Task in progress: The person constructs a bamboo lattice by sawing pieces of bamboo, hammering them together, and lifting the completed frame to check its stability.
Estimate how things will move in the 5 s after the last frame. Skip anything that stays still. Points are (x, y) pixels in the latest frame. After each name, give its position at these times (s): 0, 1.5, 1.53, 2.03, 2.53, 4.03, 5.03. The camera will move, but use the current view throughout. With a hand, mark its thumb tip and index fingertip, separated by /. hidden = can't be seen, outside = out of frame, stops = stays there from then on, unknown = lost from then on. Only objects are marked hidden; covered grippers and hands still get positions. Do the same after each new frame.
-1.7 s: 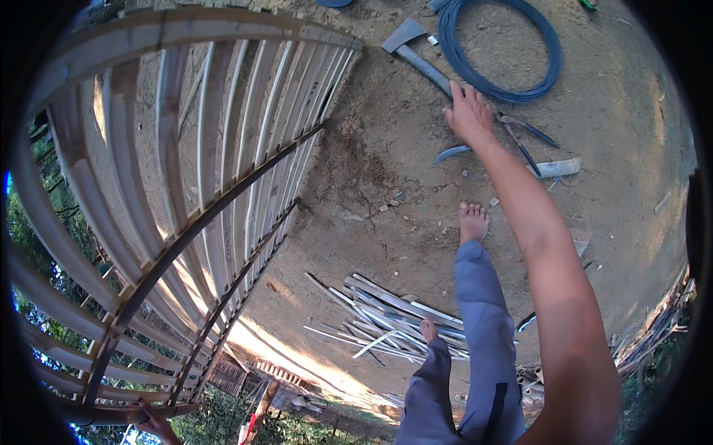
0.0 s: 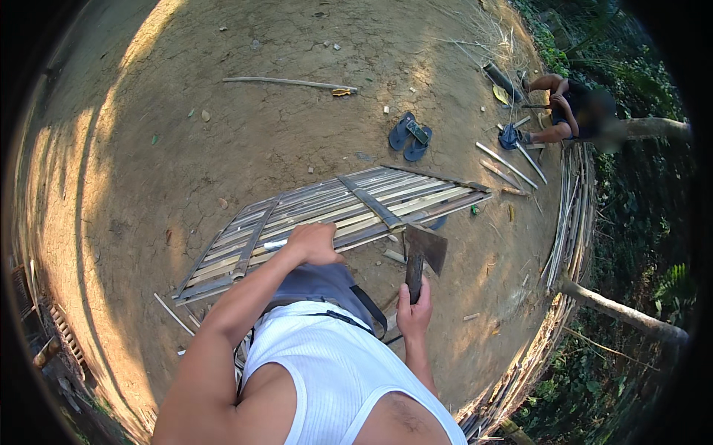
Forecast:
bamboo lattice panel: (317, 217) (309, 185) (310, 185) (303, 190) (304, 192) (305, 192) (361, 185)
axe with wooden handle: (417, 258) (442, 233) (441, 233) (415, 229) (403, 221) (402, 227) (423, 271)
white marker pen: (275, 245) (253, 223) (254, 222) (248, 224) (250, 224) (253, 225) hidden
left hand: (336, 259)/(328, 237) (320, 233)/(311, 215) (320, 233)/(310, 215) (315, 233)/(304, 217) (316, 238)/(307, 221) (317, 238)/(308, 223) (278, 235)/(281, 213)
right hand: (402, 286)/(415, 275) (411, 255)/(424, 234) (410, 253)/(423, 232) (407, 255)/(418, 240) (404, 250)/(418, 231) (399, 259)/(412, 243) (405, 285)/(404, 284)

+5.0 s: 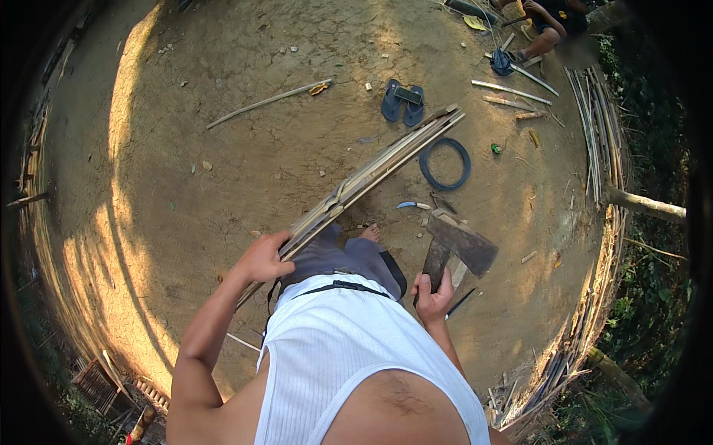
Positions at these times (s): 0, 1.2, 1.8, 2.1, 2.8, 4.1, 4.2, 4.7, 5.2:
bamboo lattice panel: (351, 189) (275, 237) (246, 259) (239, 256) (218, 238) (203, 246) (204, 248) (222, 249) (270, 256)
axe with wooden handle: (439, 254) (450, 227) (389, 212) (341, 242) (226, 244) (213, 251) (211, 254) (268, 242) (396, 290)
white marker pen: hidden (238, 265) (234, 249) (217, 241) (160, 259) (163, 261) (163, 262) (172, 285) (187, 308)
left hand: (291, 267)/(289, 244) (291, 270)/(283, 255) (288, 256)/(277, 244) (274, 241)/(256, 229) (202, 258)/(186, 251) (197, 256)/(187, 253) (197, 257)/(188, 254) (211, 285)/(200, 277) (231, 312)/(221, 302)
right hand: (423, 274)/(425, 271) (430, 256)/(439, 249) (386, 254)/(391, 238) (351, 276)/(354, 267) (243, 270)/(240, 248) (224, 274)/(220, 253) (223, 275)/(219, 255) (268, 275)/(275, 269) (399, 274)/(393, 275)

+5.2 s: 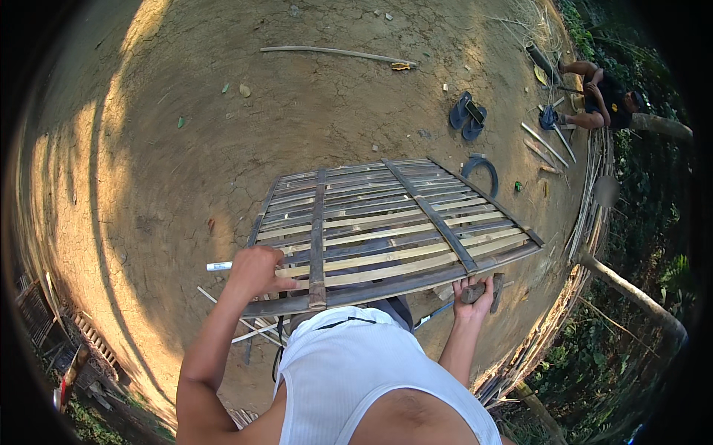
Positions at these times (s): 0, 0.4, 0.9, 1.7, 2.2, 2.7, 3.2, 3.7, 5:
bamboo lattice panel: (371, 226) (376, 235) (368, 242) (365, 198) (376, 88) (404, 76) (454, 102) (424, 136) (453, 231)
axe with wooden handle: (482, 289) (500, 316) (521, 204) (498, 201) (481, 149) (491, 178) (488, 251) (609, 168) (539, 263)
white marker pen: (221, 266) hidden hidden hidden hidden hidden hidden (244, 229) hidden
left hand: (297, 284)/(277, 267) (315, 209)/(297, 211) (264, 223)/(245, 237) (244, 196)/(240, 207) (153, 152)/(153, 158) (272, 173)/(240, 171) (342, 186)/(312, 181) (309, 218)/(284, 210) (336, 270)/(324, 265)
right hand: (490, 276)/(482, 276) (492, 306)/(491, 308) (515, 225)/(521, 227) (490, 215)/(492, 217) (468, 144)/(464, 146) (483, 174)/(483, 171) (474, 253)/(478, 245) (594, 176)/(595, 160) (518, 300)/(522, 275)

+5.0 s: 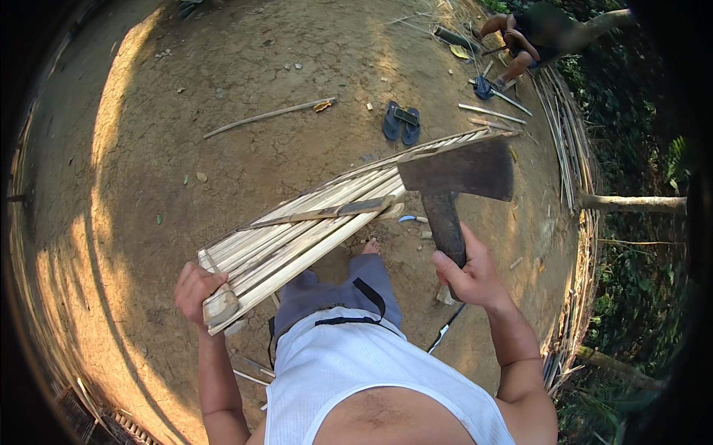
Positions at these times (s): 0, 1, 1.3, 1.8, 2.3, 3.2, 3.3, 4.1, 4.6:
bamboo lattice panel: (329, 222) (369, 201) (374, 198) (379, 198) (367, 201) (397, 184) (387, 178) (369, 213) (369, 231)
axe with wooden handle: (442, 214) (478, 212) (475, 189) (483, 197) (454, 215) (399, 297) (411, 282) (419, 258) (419, 258)
left hand: (232, 281)/(221, 278) (238, 300)/(214, 282) (235, 305)/(215, 281) (242, 303)/(219, 282) (220, 281)/(199, 260) (318, 231)/(266, 213) (288, 228)/(241, 215) (199, 260)/(174, 244) (125, 117)/(124, 81)
right hand: (433, 261)/(433, 234) (476, 230)/(476, 229) (481, 200)/(482, 202) (483, 207)/(483, 209) (458, 234)/(457, 234) (412, 292)/(408, 295) (418, 283)/(412, 289) (398, 208)/(418, 198) (414, 259)/(437, 254)

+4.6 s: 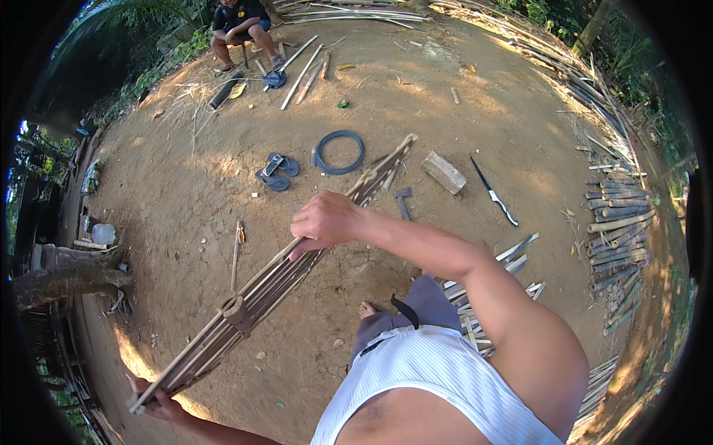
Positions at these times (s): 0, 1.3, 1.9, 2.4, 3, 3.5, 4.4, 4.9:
bamboo lattice panel: (278, 278) (415, 178) (440, 155) (436, 160) (421, 179) (424, 174) (419, 179) (434, 213)
left hand: (154, 383)/(137, 374) (293, 96)/(286, 94) (387, 72)/(373, 70) (423, 135)/(409, 135) (406, 283)/(415, 294) (394, 265)/(392, 278) (377, 273)/(378, 291) (406, 327)/(414, 344)
right hand: (297, 260)/(313, 231) (499, 234)/(497, 230) (513, 230)/(515, 232) (509, 200)/(512, 205) (511, 190)/(513, 195) (520, 173)/(521, 175) (535, 171)/(538, 171) (528, 191)/(529, 190)

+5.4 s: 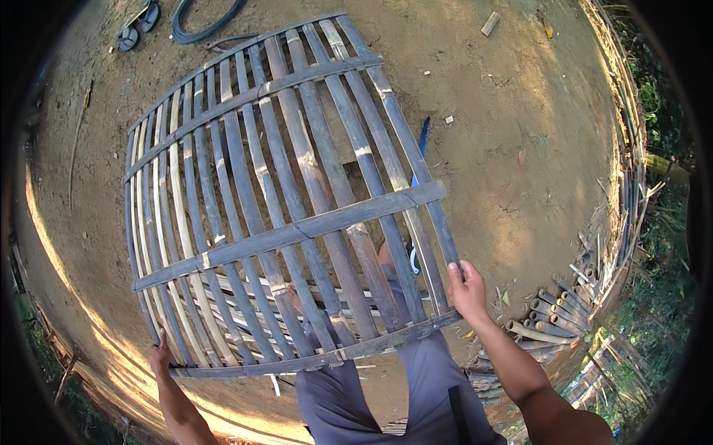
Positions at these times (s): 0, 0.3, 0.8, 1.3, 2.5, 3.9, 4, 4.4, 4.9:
bamboo lattice panel: (273, 189) (274, 186) (273, 185) (294, 183) (290, 174) (289, 163) (293, 153) (269, 158) (258, 155)
hand saw with black-and-white handle: (417, 180) (417, 180) (417, 180) (417, 180) (478, 241) (415, 183) (420, 188) (389, 159) (370, 155)
left hand: (161, 330)/(159, 349) (169, 315)/(160, 323) (218, 233)/(204, 228) (306, 150)/(265, 143) (380, 165)/(356, 141) (280, 104)/(262, 91) (293, 89)/(269, 77) (320, 69)/(285, 52) (330, 70)/(287, 53)
right hand: (450, 264)/(449, 271) (434, 274)/(436, 284) (398, 270)/(404, 273) (386, 262)/(388, 259) (443, 284)/(450, 283) (376, 236)/(381, 243) (382, 235)/(387, 240) (378, 219)/(387, 212) (376, 221)/(382, 209)

